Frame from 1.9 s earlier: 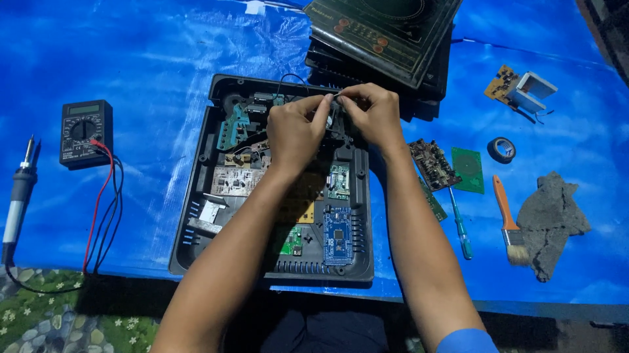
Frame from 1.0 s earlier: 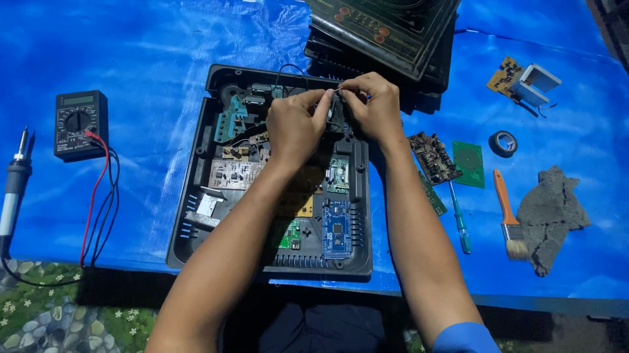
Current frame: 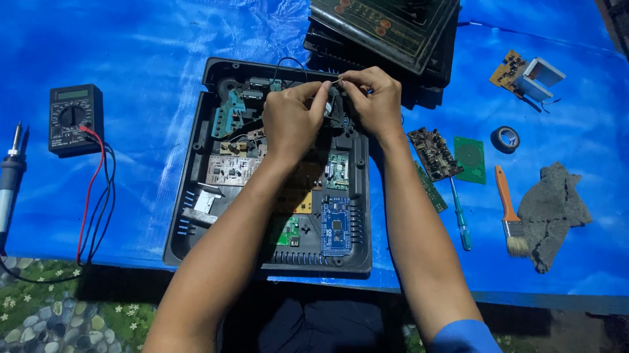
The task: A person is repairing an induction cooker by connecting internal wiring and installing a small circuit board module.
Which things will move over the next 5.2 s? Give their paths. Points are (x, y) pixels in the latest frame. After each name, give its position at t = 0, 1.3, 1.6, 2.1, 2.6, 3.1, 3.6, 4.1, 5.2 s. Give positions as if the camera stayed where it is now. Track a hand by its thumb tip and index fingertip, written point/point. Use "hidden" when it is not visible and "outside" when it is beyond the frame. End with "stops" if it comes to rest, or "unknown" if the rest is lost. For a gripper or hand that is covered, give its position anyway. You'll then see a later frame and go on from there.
thin white wire: (334, 82) (334, 85) (334, 87) (333, 89) (330, 86) (325, 87) (323, 88) (322, 87) (329, 99)
left hand: (323, 84)/(321, 86) (322, 87)/(321, 89) (321, 88)/(323, 91) (321, 90)/(325, 92) (316, 89)/(323, 96) (312, 90)/(316, 96) (309, 91)/(315, 98) (307, 89)/(313, 98) (148, 144)/(140, 141)
right hand: (344, 82)/(341, 76) (345, 88)/(342, 82) (346, 89)/(341, 83) (345, 94)/(339, 87) (344, 126)/(338, 115) (317, 132)/(312, 126) (310, 130)/(309, 129) (313, 129)/(311, 127) (327, 129)/(324, 122)

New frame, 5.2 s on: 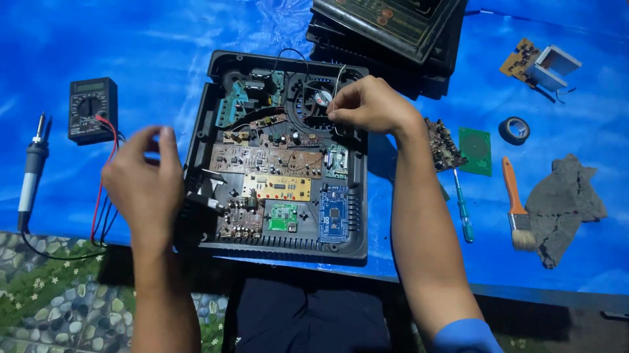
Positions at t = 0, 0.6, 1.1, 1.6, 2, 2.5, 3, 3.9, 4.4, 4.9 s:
thin white wire: (336, 90) (339, 92) (340, 93) (343, 93) (342, 95) (339, 102) (337, 104) (334, 109) (329, 112) (327, 113)
left hand: (165, 133)/(159, 131) (174, 156)/(182, 161) (184, 159)/(185, 152) (326, 190)/(311, 181) (348, 192)/(324, 177) (347, 190)/(326, 177) stops
right hand: (334, 120)/(331, 114) (336, 122)/(336, 118) (336, 124)/(335, 119) (338, 122)/(337, 117) (336, 124)/(336, 119) (332, 132)/(333, 126) (333, 131)/(338, 132) (330, 139)/(336, 138) (334, 137)/(344, 136) (343, 141)/(347, 139)

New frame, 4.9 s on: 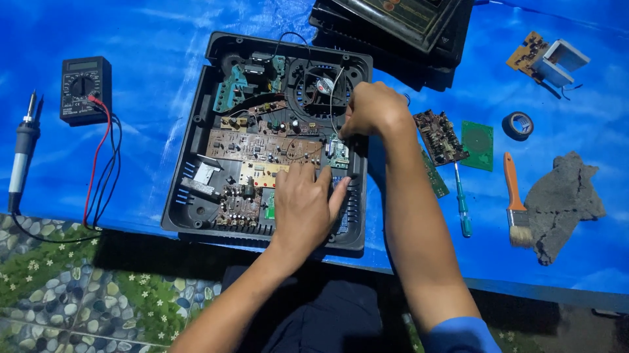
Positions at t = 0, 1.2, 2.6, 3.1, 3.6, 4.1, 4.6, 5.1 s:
thin black wire: hidden hidden (397, 122) (396, 115) (395, 106) (399, 90) (308, 154) (298, 154)
left hand: (348, 179)/(327, 172) (351, 174)/(325, 177) (192, 167)/(172, 151) (200, 179)/(197, 173) (206, 193)/(205, 184) (254, 178)/(237, 150) (293, 170)/(304, 151) (300, 175)/(311, 176)
right hand: (347, 131)/(351, 128) (347, 131)/(352, 126) (459, 91)/(462, 81) (392, 120)/(402, 112) (396, 103)/(402, 100) (404, 94)/(402, 89) (322, 149)/(335, 149) (312, 145)/(324, 145)

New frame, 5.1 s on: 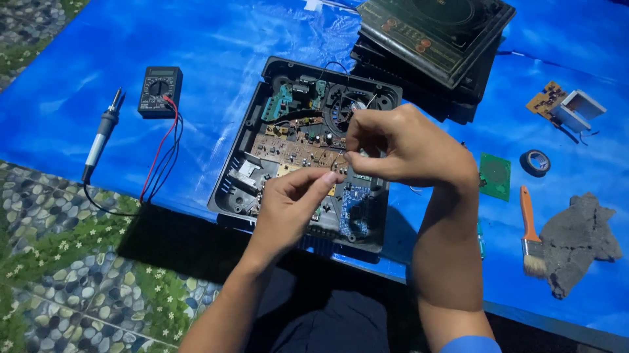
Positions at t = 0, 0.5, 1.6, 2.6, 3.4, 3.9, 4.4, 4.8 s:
thin black wire: (338, 157) (336, 154) (316, 158) (326, 148) (307, 162) (317, 167) (361, 132) (324, 177)
left hand: (335, 179)/(344, 182) (302, 170)/(316, 181) (296, 160)/(310, 181) (293, 176)/(307, 184) (300, 173)/(314, 188) (312, 179)/(294, 137) (299, 179)/(310, 171) (297, 177)/(300, 186)
right hand: (347, 156)/(357, 156) (383, 128)/(382, 126) (331, 155)/(325, 155) (363, 128)/(368, 127) (315, 158)/(308, 156) (333, 164)/(322, 158) (350, 140)/(342, 134) (343, 159)/(332, 157)

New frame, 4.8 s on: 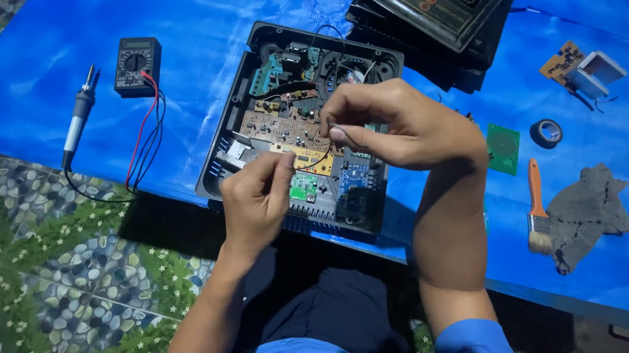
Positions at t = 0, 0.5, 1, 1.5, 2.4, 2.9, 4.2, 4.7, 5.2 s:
thin black wire: (318, 161) (318, 134) (332, 120) (315, 110) (362, 111) (304, 125) (314, 118) (304, 111) (321, 124)
left hand: (290, 157)/(294, 167) (291, 162)/(291, 178) (295, 152)/(294, 151) (294, 145)/(284, 112) (236, 144)/(241, 133) (332, 171)/(326, 137) (301, 131)/(316, 131) (279, 118)/(282, 108) (286, 120)/(293, 126)
right hand: (340, 137)/(328, 135) (346, 101)/(345, 88) (354, 98)/(353, 88) (332, 128)/(333, 122) (368, 115)/(366, 108) (330, 125)/(332, 119) (329, 123)/(329, 116) (335, 123)/(329, 110) (359, 134)/(353, 129)

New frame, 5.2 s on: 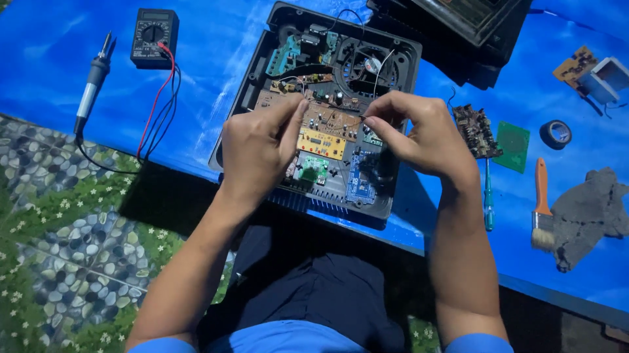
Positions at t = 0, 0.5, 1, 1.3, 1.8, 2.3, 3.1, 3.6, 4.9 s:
thin black wire: (335, 109) (343, 135) (344, 166) (349, 165) (353, 164) (353, 164) (352, 170) stops
left hand: (303, 102)/(308, 109) (323, 132)/(328, 134) (325, 144)/(333, 141) (333, 145)/(337, 143) (338, 147)/(342, 147) (337, 149)/(342, 147) (335, 152)/(339, 149) (334, 154)/(339, 149) (338, 158)/(340, 156)
right hand: (372, 122)/(367, 117) (371, 158)/(362, 150) (369, 174)/(366, 172) (375, 176)/(371, 173) (375, 174)/(371, 171) (379, 169)/(372, 166) (378, 175)/(374, 172) stops

